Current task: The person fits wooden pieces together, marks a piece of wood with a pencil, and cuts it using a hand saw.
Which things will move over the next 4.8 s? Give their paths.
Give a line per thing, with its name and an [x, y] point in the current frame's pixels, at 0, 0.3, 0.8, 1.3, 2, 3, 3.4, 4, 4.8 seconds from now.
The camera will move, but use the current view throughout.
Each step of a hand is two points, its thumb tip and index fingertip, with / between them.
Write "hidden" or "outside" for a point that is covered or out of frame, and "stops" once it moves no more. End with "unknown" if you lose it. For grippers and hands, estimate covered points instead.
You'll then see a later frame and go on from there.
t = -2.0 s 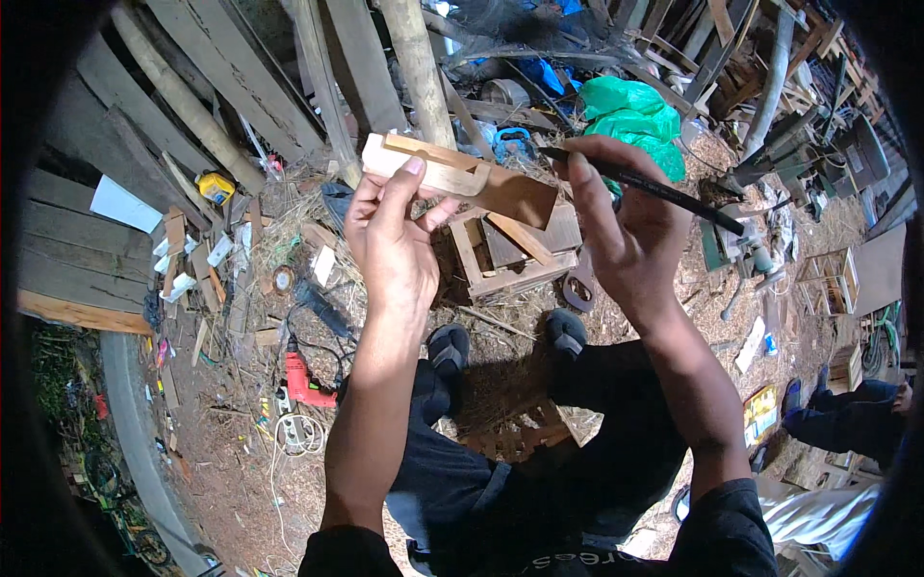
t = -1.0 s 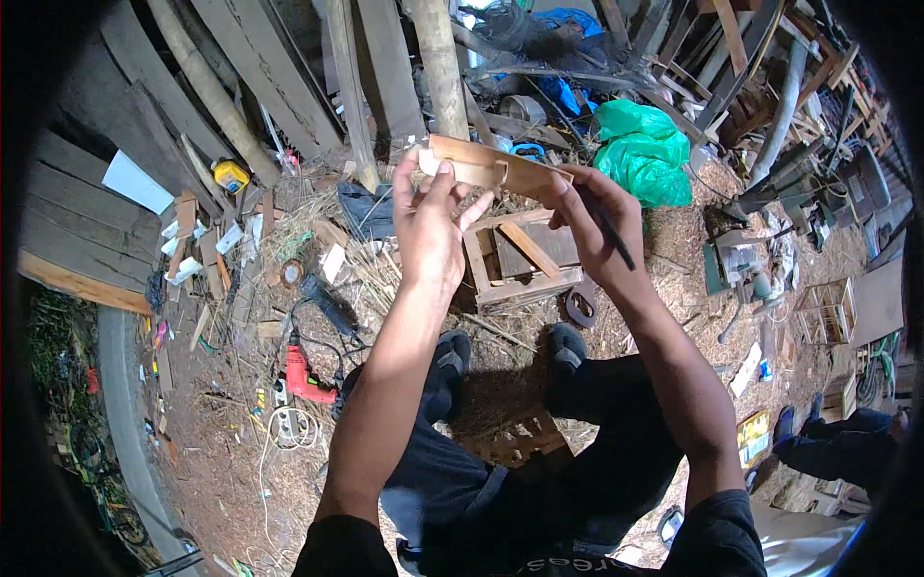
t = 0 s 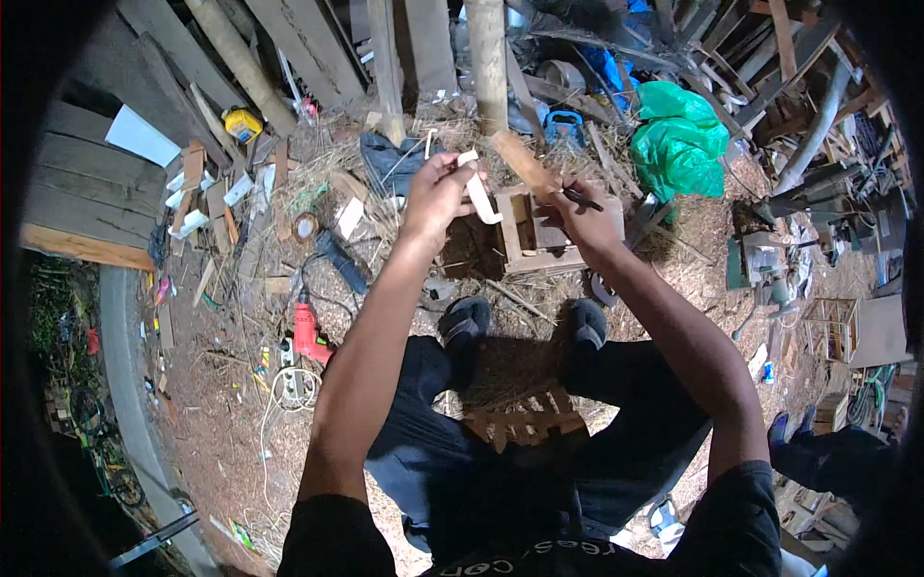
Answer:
black pencil: [580, 199] [548, 211] [542, 224] [533, 216] hidden hidden hidden hidden hidden
pale C-shaped wooden handle piece: [478, 189] [477, 217] [469, 232] hidden hidden hidden hidden [445, 208] [445, 208]
flat brown wood strip: [527, 169] [503, 177] [496, 187] [448, 197] [475, 232] [467, 231] [474, 202] [558, 198] [591, 223]
narrow orange-brown wood strip: [571, 224] [571, 224] [571, 224] [571, 224] [571, 224] [513, 214] [514, 227] stops
left hand: [470, 164]/[468, 159] [463, 195]/[465, 191] [461, 199]/[453, 193] [443, 184]/[448, 186] [471, 227]/[467, 221] [455, 221]/[437, 193] [453, 195]/[431, 182] [537, 195]/[519, 184] [562, 290]/[567, 282]
right hand: [549, 190]/[548, 190] [518, 202]/[522, 201] [516, 209]/[519, 209] [505, 209]/[507, 192] [516, 227]/[504, 206] [511, 235]/[514, 222] [523, 201]/[528, 212] [598, 211]/[591, 215] [582, 298]/[585, 286]

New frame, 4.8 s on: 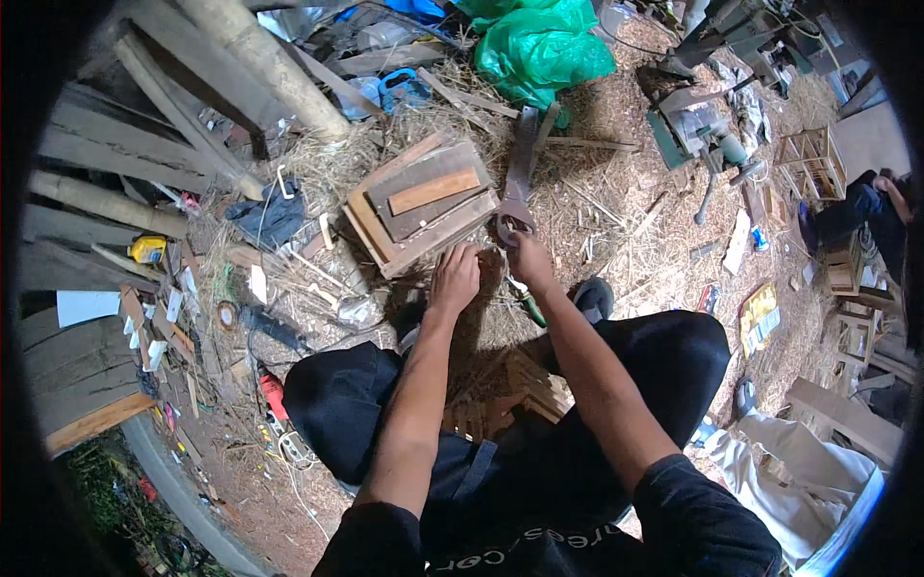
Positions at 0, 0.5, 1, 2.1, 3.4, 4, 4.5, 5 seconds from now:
flat brown wood strip: [433, 190] [433, 190] [478, 159] [492, 150] stops
hand saw with brown handle: [515, 206] [534, 199] [569, 177] [520, 206] [515, 206] [516, 202] [512, 192] [513, 184]
left hand: [473, 260]/[476, 249] [464, 210]/[460, 191] [487, 173]/[486, 156] [482, 176]/[487, 155] [489, 175]/[493, 157] stops
right hand: [512, 251]/[511, 236] [524, 242]/[530, 232] [571, 211]/[554, 228] [516, 263]/[517, 283] [528, 259]/[530, 289] [530, 259]/[530, 289] [528, 249]/[527, 277] [527, 234]/[527, 263]

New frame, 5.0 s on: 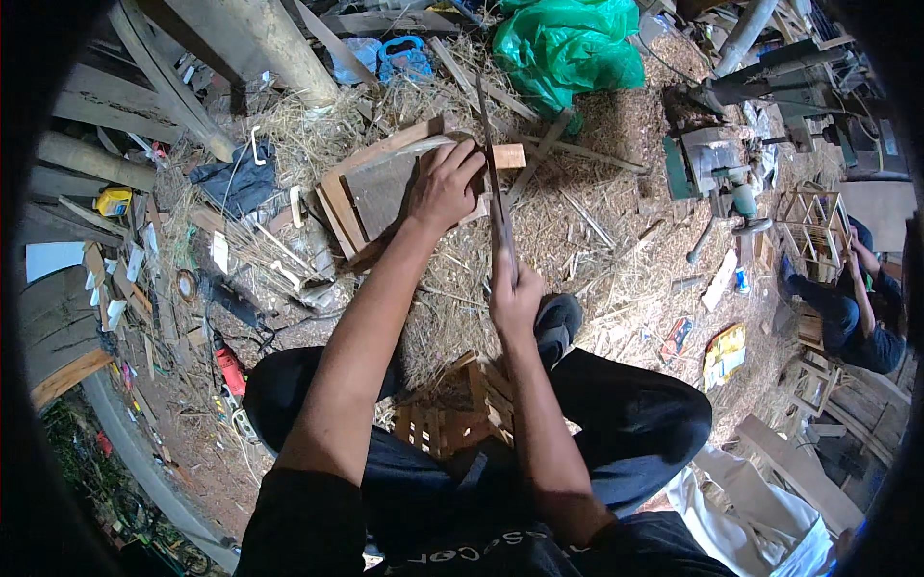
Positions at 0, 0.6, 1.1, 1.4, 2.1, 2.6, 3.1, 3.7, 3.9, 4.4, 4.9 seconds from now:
hand saw with brown handle: [502, 224] [499, 220] [497, 209] [499, 207] [510, 224] [507, 245] [504, 254] [502, 193] [507, 272] [502, 244] [503, 190]
left hand: [468, 177]/[479, 158] [466, 173]/[477, 154] [463, 180]/[470, 147] [463, 181]/[467, 148] [467, 176]/[473, 147] [465, 177]/[469, 144] [458, 181]/[463, 146] [463, 180]/[470, 147] stops
right hand: [501, 253]/[497, 282] [499, 255]/[494, 283] [497, 239]/[493, 271] [499, 239]/[494, 271] [517, 259]/[508, 290] [508, 277]/[502, 306] [502, 283]/[501, 311] [504, 234]/[499, 264] [507, 300]/[502, 324] [504, 277]/[498, 303] [508, 229]/[505, 263]

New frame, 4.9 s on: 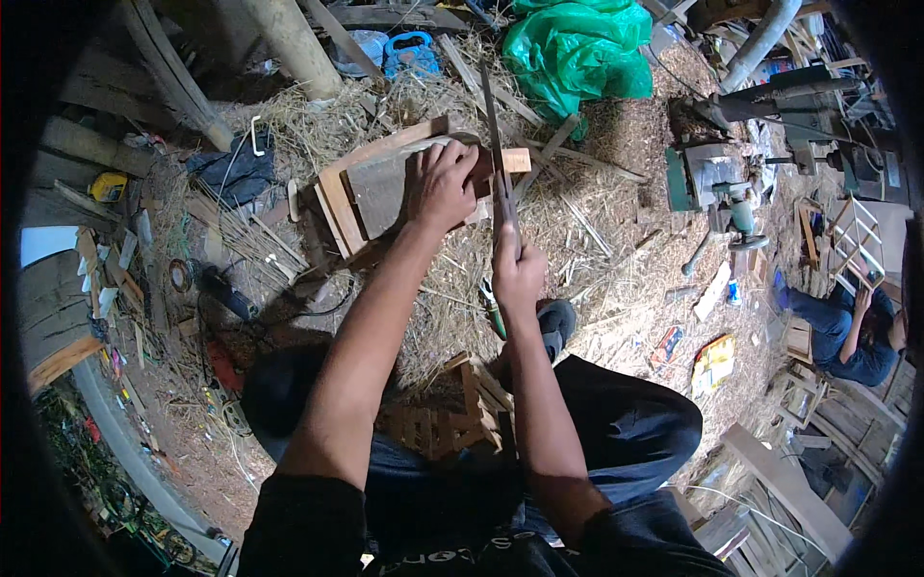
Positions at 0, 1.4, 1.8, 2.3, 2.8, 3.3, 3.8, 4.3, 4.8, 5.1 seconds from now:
hand saw with brown handle: [504, 195] [504, 266] [506, 262] [508, 271] [585, 232] [577, 243] [507, 252] [507, 216] [507, 221] [507, 208]
right hand: [507, 235]/[502, 269] [505, 303]/[499, 331] [507, 294]/[499, 319] [506, 302]/[500, 329] [553, 281]/[548, 291] [570, 295]/[545, 307] [491, 294]/[495, 317] [492, 262]/[492, 284] [495, 262]/[496, 283] [497, 252]/[495, 272]

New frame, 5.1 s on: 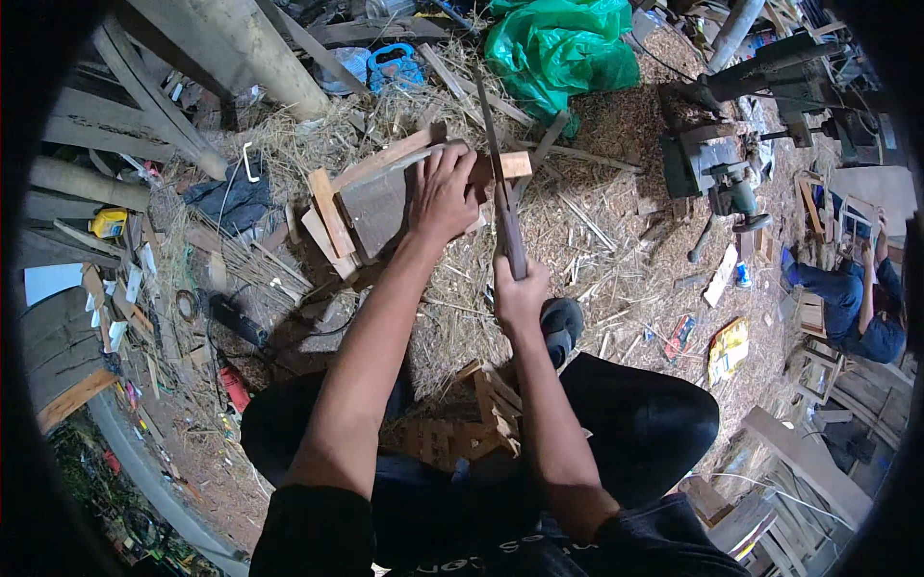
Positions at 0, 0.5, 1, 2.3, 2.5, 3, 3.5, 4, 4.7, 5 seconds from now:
hand saw with brown handle: [507, 213] [513, 254] [518, 281] [507, 239] [515, 278] [511, 249] [505, 215] [515, 276] [521, 263] [519, 272]
right hand: [501, 258]/[501, 279] [506, 299]/[506, 315] [510, 319]/[507, 334] [502, 279]/[502, 297] [507, 318]/[506, 329] [505, 290]/[505, 307] [500, 260]/[501, 279] [508, 313]/[509, 327] [516, 303]/[514, 318] [514, 310]/[516, 328]

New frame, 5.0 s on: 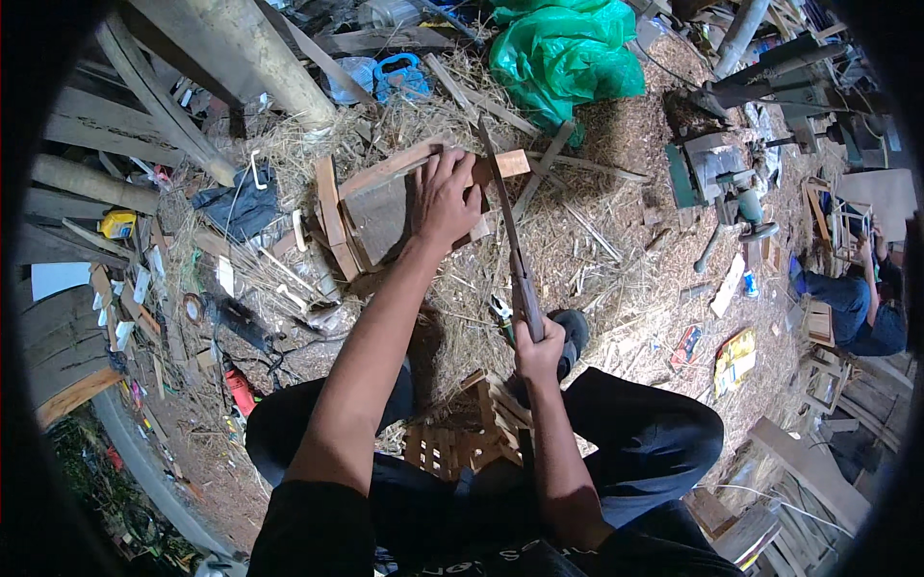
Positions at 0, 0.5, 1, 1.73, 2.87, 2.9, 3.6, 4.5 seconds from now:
flat brown wood strip: [485, 169] [490, 182] [492, 184] [498, 182] [486, 168] [491, 165] [497, 186] [538, 262]
hand saw with brown handle: [524, 281] [523, 293] [522, 264] [531, 285] [539, 275] [544, 271] [637, 119] [690, 176]
left hand: [473, 189]/[472, 155] [477, 204]/[475, 168] [477, 200]/[477, 165] [480, 198]/[483, 164] [481, 186]/[479, 155] [483, 185]/[480, 155] [479, 232]/[465, 163] [492, 326]/[483, 269]
right hand: [519, 319]/[520, 337] [511, 321]/[513, 338] [514, 304]/[515, 319] [522, 319]/[522, 338] [533, 316]/[532, 330] [535, 312]/[534, 328] [611, 182]/[593, 186] [671, 211]/[640, 236]

